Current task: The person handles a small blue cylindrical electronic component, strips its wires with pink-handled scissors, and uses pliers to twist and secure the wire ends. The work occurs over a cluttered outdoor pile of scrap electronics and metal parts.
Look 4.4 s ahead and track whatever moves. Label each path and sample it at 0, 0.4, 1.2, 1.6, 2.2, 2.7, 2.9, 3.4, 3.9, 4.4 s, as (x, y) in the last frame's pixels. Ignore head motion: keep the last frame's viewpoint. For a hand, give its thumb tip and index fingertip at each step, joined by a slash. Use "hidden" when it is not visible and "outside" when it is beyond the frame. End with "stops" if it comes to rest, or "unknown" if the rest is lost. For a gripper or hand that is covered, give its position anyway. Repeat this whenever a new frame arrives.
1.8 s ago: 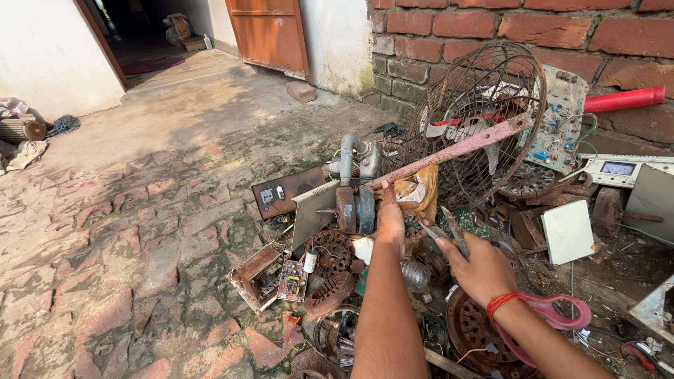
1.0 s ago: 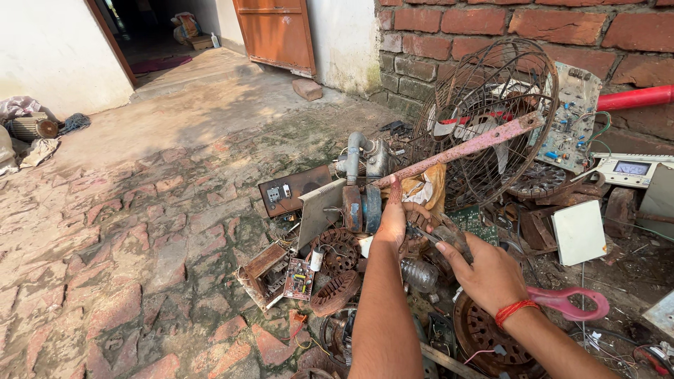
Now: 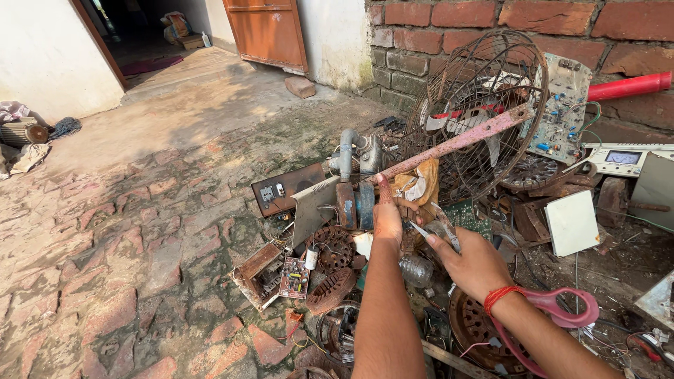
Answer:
pink-handled scissors: (489, 272) (490, 272) (467, 280) (470, 273) (490, 267) (490, 277) (492, 279) (506, 282) (507, 279) (511, 275)
small cylindrical motor rotor: (408, 218) (410, 217) (416, 217) (436, 214) (441, 223) hidden hidden hidden hidden hidden
left hand: (373, 172)/(414, 209) (376, 173)/(415, 210) (374, 174)/(429, 197) (427, 188)/(432, 188) (454, 240)/(443, 215) (458, 246)/(454, 218) (460, 247)/(458, 221) (462, 254)/(464, 228) (469, 252)/(465, 229) (469, 256)/(467, 237)
right hand: (430, 238)/(445, 249) (432, 239)/(444, 251) (435, 227)/(440, 240) (441, 242)/(451, 235) (464, 231)/(467, 229) (463, 237)/(468, 245) (468, 242)/(473, 252) (473, 250)/(480, 257) (475, 251)/(481, 251) (481, 251)/(488, 255)

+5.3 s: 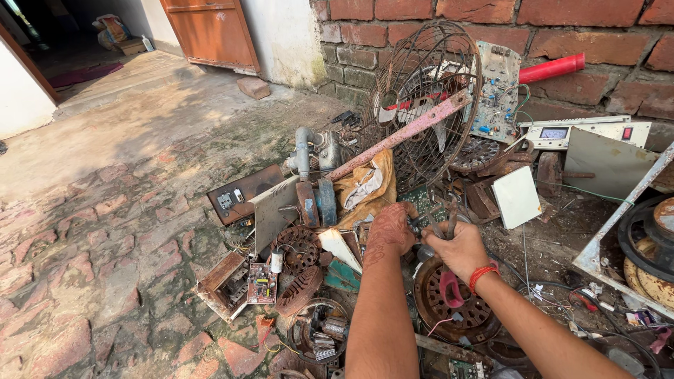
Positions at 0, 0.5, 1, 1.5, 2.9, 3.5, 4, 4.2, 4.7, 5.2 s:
small cylindrical motor rotor: (419, 225) (423, 227) hidden hidden (387, 220) (380, 218) (384, 226) (379, 224) (381, 224) (373, 217)
left hand: (412, 238)/(412, 214) (419, 238)/(417, 217) (416, 243)/(420, 219) (418, 243)/(422, 221) (382, 236)/(382, 215) (378, 241)/(377, 220) (379, 246)/(382, 228) (384, 244)/(382, 224) (391, 205)/(389, 216) (378, 196)/(369, 207)
right hand: (425, 234)/(424, 238) (427, 237)/(428, 239) (427, 244)/(432, 244) (428, 245)/(435, 246) (413, 230)/(424, 250) (397, 235)/(415, 254) (397, 241)/(419, 241) (403, 236)/(421, 248) (408, 217)/(415, 244) (397, 227)/(408, 244)

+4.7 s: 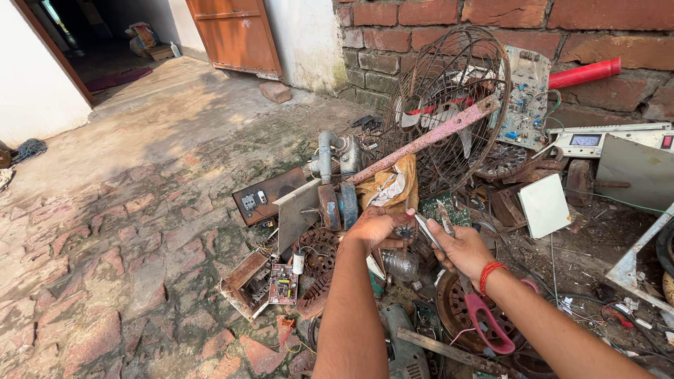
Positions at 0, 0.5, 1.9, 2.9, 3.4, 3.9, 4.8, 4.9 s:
pink-handled scissors: (467, 274) (464, 271) (480, 250) (489, 244) (476, 246) (476, 244) (468, 263) (464, 264)
small cylindrical motor rotor: (402, 228) (395, 221) (400, 209) (386, 207) (397, 211) (398, 210) (387, 212) (386, 213)
left hand: (413, 209)/(410, 220) (400, 200)/(390, 211) (407, 200)/(394, 203) (379, 191)/(385, 202) (389, 190)/(399, 202) (399, 193)/(397, 200) (381, 198)/(385, 203) (379, 198)/(387, 204)
right hand: (430, 222)/(437, 248) (419, 231)/(430, 248) (415, 229)/(436, 230) (418, 214)/(442, 220) (411, 218)/(431, 223) (417, 218)/(434, 222) (419, 227)/(427, 233) (414, 228)/(425, 231)

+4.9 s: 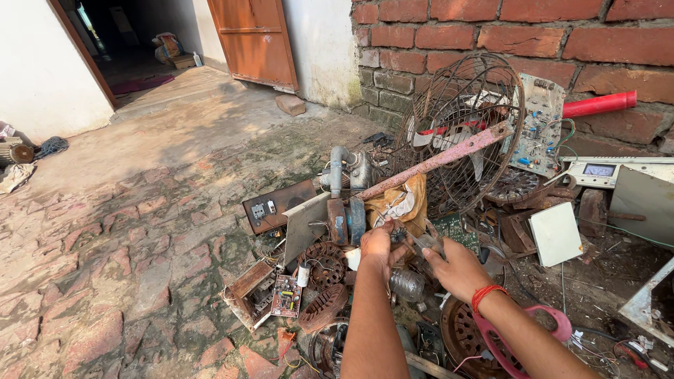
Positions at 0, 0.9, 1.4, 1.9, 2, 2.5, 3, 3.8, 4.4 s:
pink-handled scissors: (476, 292) (476, 288) (476, 288) (475, 287) (475, 288) (476, 285) (506, 282) (571, 253) (504, 247)
small cylindrical motor rotor: (398, 234) (401, 235) (400, 236) (401, 235) (401, 236) (401, 235) (413, 233) (489, 189) (443, 177)
left hand: (392, 218)/(399, 224) (392, 218)/(401, 224) (391, 216)/(399, 227) (392, 217)/(395, 227) (393, 217)/(397, 226) (397, 215)/(400, 224) (411, 207)/(412, 214) (489, 178)/(481, 183) (411, 159)/(449, 169)
right hand: (426, 251)/(436, 255) (423, 253)/(434, 254) (423, 253)/(434, 256) (423, 252)/(436, 255) (423, 251)/(437, 254) (424, 251)/(438, 256) (445, 238)/(464, 249) (510, 205)/(522, 214) (473, 176)/(461, 200)

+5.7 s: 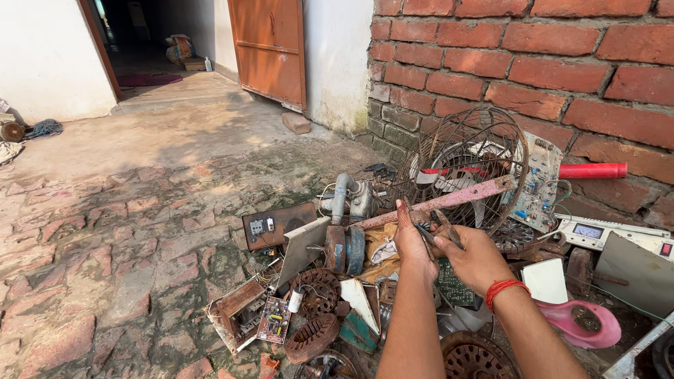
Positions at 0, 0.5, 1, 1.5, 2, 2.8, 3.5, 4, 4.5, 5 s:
pink-handled scissors: (503, 282) (505, 283) (502, 282) (486, 300) (482, 296) (496, 291) (488, 303) (488, 304) (501, 293) (490, 300)
small cylindrical motor rotor: (421, 223) (422, 224) (423, 223) (426, 223) (412, 225) (419, 224) (431, 224) (436, 225) (418, 230) (417, 226)
left hand: (397, 201)/(421, 215) (401, 203)/(422, 215) (406, 204)/(424, 216) (400, 202)/(424, 211) (379, 209)/(415, 216) (393, 200)/(421, 216) (408, 197)/(431, 213) (415, 204)/(428, 223) (388, 216)/(419, 228) (391, 207)/(416, 224)
right hand: (437, 241)/(435, 243) (439, 242)/(436, 243) (438, 240)/(441, 241) (437, 240)/(444, 240) (426, 241)/(431, 242) (434, 243)/(441, 244) (440, 243)/(448, 247) (442, 242)/(451, 250) (441, 251)/(441, 258) (437, 258)/(446, 272)

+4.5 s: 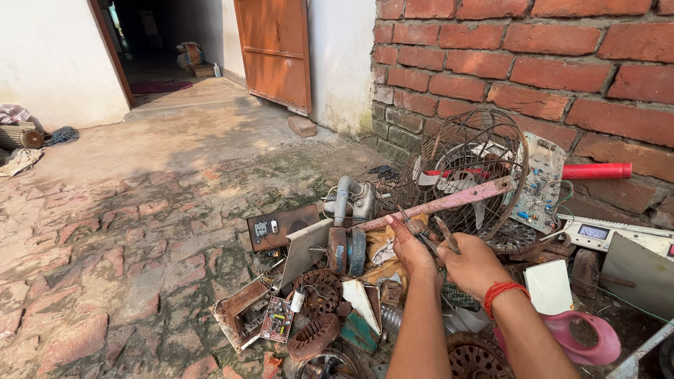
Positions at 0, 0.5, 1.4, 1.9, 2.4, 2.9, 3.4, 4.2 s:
pink-handled scissors: (499, 291) (487, 297) (484, 296) (479, 299) (472, 302) (478, 305) (512, 301) (531, 307)
small cylindrical motor rotor: (417, 228) (417, 225) (416, 226) (415, 230) (418, 221) (421, 222) (407, 242) (436, 236)
left hand: (388, 216)/(419, 227) (391, 207)/(415, 223) (390, 208)/(415, 221) (385, 211)/(412, 222) (387, 204)/(415, 213) (394, 206)/(416, 211) (376, 230)/(412, 239) (456, 258)/(445, 229)
right hand: (440, 249)/(440, 256) (435, 256)/(444, 269) (432, 249)/(441, 261) (428, 254)/(438, 255) (427, 247)/(441, 252) (431, 243)/(445, 250) (456, 250)/(460, 259) (471, 252)/(481, 258)

